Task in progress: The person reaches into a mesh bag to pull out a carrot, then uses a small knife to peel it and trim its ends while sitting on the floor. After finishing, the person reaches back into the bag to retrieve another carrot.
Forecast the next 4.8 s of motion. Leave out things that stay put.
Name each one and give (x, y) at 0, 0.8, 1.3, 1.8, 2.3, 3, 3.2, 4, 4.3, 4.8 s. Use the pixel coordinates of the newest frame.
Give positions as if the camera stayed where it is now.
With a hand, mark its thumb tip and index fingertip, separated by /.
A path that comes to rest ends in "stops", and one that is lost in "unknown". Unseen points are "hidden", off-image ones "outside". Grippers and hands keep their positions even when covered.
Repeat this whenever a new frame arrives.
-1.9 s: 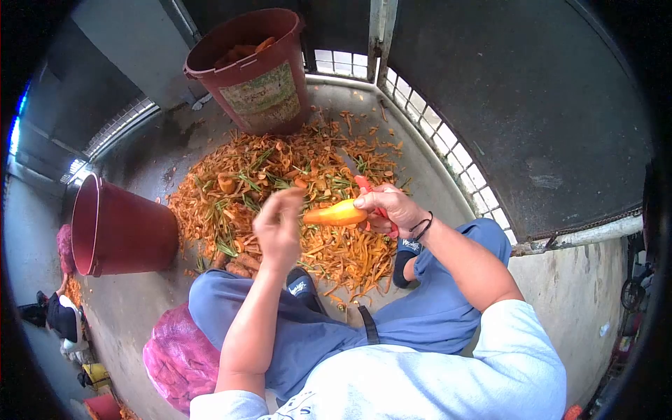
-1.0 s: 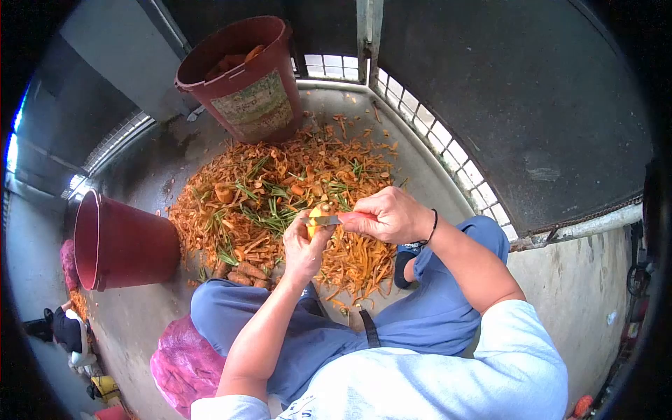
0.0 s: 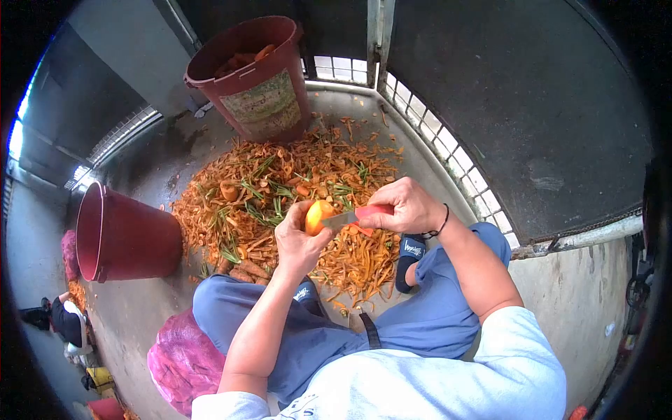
small red-handled knife: (359, 214) (363, 213) (363, 196) (363, 189) (375, 169) (362, 192) (344, 207) (338, 226) (337, 242) (346, 208)
left hand: (335, 225)/(316, 208) (346, 230)/(325, 211) (340, 224)/(316, 211) (339, 221)/(307, 206) (306, 199)/(324, 203) (292, 198)/(315, 199) (293, 198)/(317, 199) (300, 205)/(323, 202) (298, 204)/(320, 199) (301, 194)/(328, 198)
right hand: (364, 225)/(379, 216) (365, 218)/(379, 218) (365, 204)/(375, 208) (363, 196)/(386, 209) (374, 179)/(379, 181) (363, 184)/(356, 196) (348, 204)/(345, 215) (327, 265)/(349, 230) (325, 266)/(348, 243) (335, 258)/(358, 211)

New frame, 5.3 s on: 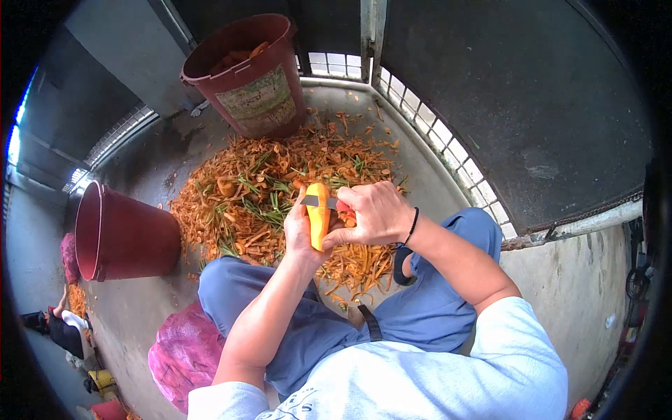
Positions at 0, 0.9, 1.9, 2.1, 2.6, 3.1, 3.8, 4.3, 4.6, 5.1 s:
peeled carrot: (318, 214) (317, 207) (320, 207) (322, 208) (320, 206) (310, 202) (318, 199) (325, 205) (326, 207) (333, 210)
small red-handled knife: (340, 205) (366, 173) (340, 213) (344, 217) (342, 228) (353, 182) (356, 168) (350, 188) (357, 181) (372, 157)
left hand: (299, 186)/(324, 190) (296, 184)/(316, 179) (297, 180)/(316, 181) (299, 181)/(320, 183) (296, 180)/(316, 184) (289, 185)/(302, 173) (297, 182)/(304, 171) (305, 185)/(311, 170) (310, 186)/(313, 169) (328, 200)/(309, 167)
right hand: (329, 247)/(352, 208) (359, 152)/(368, 188) (330, 252)/(356, 219) (331, 252)/(363, 226) (326, 254)/(364, 235) (347, 167)/(361, 200) (354, 178)/(352, 178) (348, 202)/(357, 183) (351, 195)/(368, 182) (369, 159)/(376, 162)

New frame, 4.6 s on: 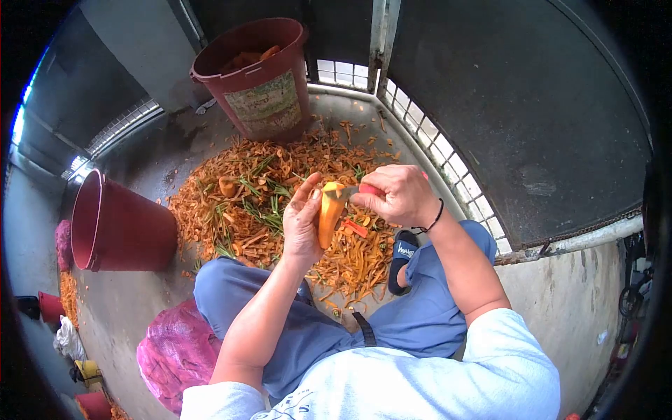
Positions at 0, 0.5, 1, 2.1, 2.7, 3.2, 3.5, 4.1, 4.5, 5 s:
peeled carrot: (331, 212) (338, 215) (337, 212) (325, 215) (326, 220) (324, 215) (324, 214) (332, 217) (339, 217) (343, 227)
small red-handled knife: (363, 189) (378, 166) (373, 193) (344, 213) (367, 179) (347, 212) (347, 211) (363, 176) (370, 138) (414, 135)
left hand: (317, 191)/(320, 174) (335, 206)/(316, 173) (347, 220)/(309, 176) (337, 227)/(319, 211) (339, 232)/(316, 214) (336, 227)/(315, 211) (337, 226)/(315, 209) (343, 232)/(326, 208) (329, 205)/(345, 199) (327, 206)/(355, 198)
right hand: (356, 202)/(374, 190) (375, 168)/(381, 172) (353, 214)/(347, 198) (345, 220)/(352, 214) (364, 182)/(379, 192) (347, 224)/(359, 215) (348, 221)/(360, 214) (358, 178)/(374, 193) (375, 144)/(366, 165) (416, 143)/(405, 159)

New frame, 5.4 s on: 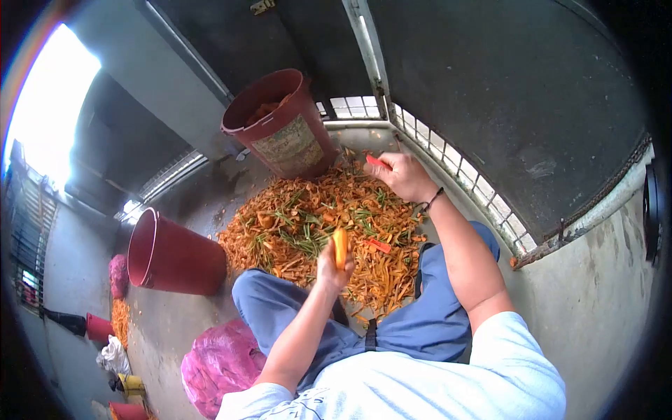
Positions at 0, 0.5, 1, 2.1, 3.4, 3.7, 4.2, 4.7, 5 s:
peeled carrot: (340, 247) (230, 99) hidden hidden hidden hidden hidden hidden hidden
small red-handled knife: (373, 161) (375, 193) (380, 260) (397, 241) hidden hidden hidden hidden (394, 279)
unpeeled carrot with green stalk: hidden hidden hidden hidden (268, 374) (268, 374) (271, 379) (253, 357) (243, 346)
left hand: (328, 237)/(343, 235) (221, 145)/(233, 140) (279, 357)/(281, 358) (226, 377)/(226, 374) (262, 374)/(258, 372) (277, 387)/(264, 380) (272, 386)/(268, 384) (262, 362)/(261, 365) (245, 350)/(251, 352)
right hand: (366, 167)/(383, 174) (366, 202)/(385, 202) (368, 270)/(377, 261) (377, 252)/(384, 246) (377, 273)/(380, 269) (380, 274)/(383, 270) (384, 272)/(386, 268) (379, 273)/(385, 266) (379, 284)/(382, 279)

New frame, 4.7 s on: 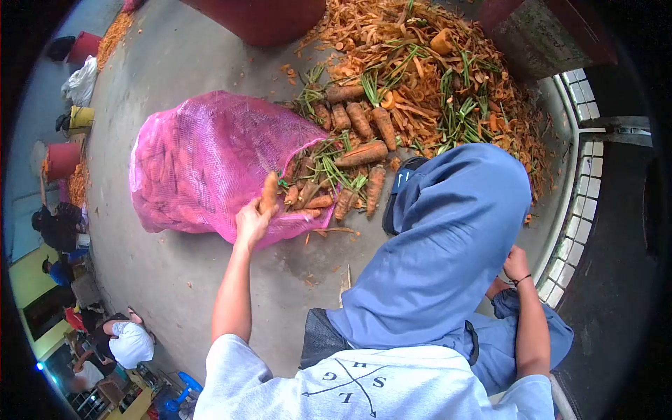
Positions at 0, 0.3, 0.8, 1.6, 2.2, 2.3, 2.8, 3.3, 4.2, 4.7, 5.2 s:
orange vegetable peeler: (499, 205) (499, 205) (501, 205) (579, 205) (541, 207) (535, 205) (538, 206) (538, 216) (524, 220) (511, 217) (509, 227)
unpeeled carrot with green stalk: (269, 193) (271, 177) (226, 166) outside (539, 169) (530, 166) (519, 159) (520, 171) (391, 73) (354, 111) (354, 111)
left hand: (279, 210)/(269, 207) (271, 183)/(276, 189) (229, 173)/(229, 178) unknown
right hand: (498, 251)/(502, 247) (475, 245)/(477, 240) (511, 213)/(517, 212) (586, 217)/(584, 209) (561, 221)/(548, 220) (550, 217)/(540, 224) (552, 218)/(543, 220) (554, 235)/(553, 230) (521, 211)/(512, 216) (512, 215)/(504, 217) (507, 223)/(502, 228)

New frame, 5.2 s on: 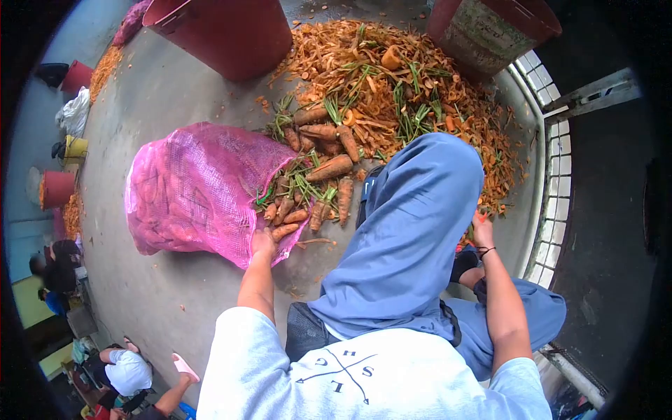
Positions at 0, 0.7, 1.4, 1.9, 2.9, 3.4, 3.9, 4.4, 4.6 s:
orange vegetable peeler: (479, 215) (480, 217) (484, 204) (534, 183) (545, 209) (554, 214) (543, 217) (556, 198) (559, 191)
dirty brownish carrot: (284, 231) (289, 228) (315, 99) (517, 71) (516, 187) (523, 203) (519, 203) (515, 209) (514, 199)
left hand: (274, 244)/(265, 232) (282, 233)/(280, 228) (295, 90)/(315, 81) (518, 47)/(527, 67) (520, 169)/(521, 180) (529, 183)/(527, 194) (522, 182)/(523, 196) (517, 191)/(515, 202) (516, 180)/(516, 193)
right hand: (472, 210)/(469, 216) (474, 210)/(469, 213) (477, 197)/(471, 204) (537, 182)/(524, 176) (548, 218)/(549, 212) (556, 225)/(557, 218) (543, 227)/(543, 216) (556, 205)/(557, 199) (560, 192)/(562, 193)

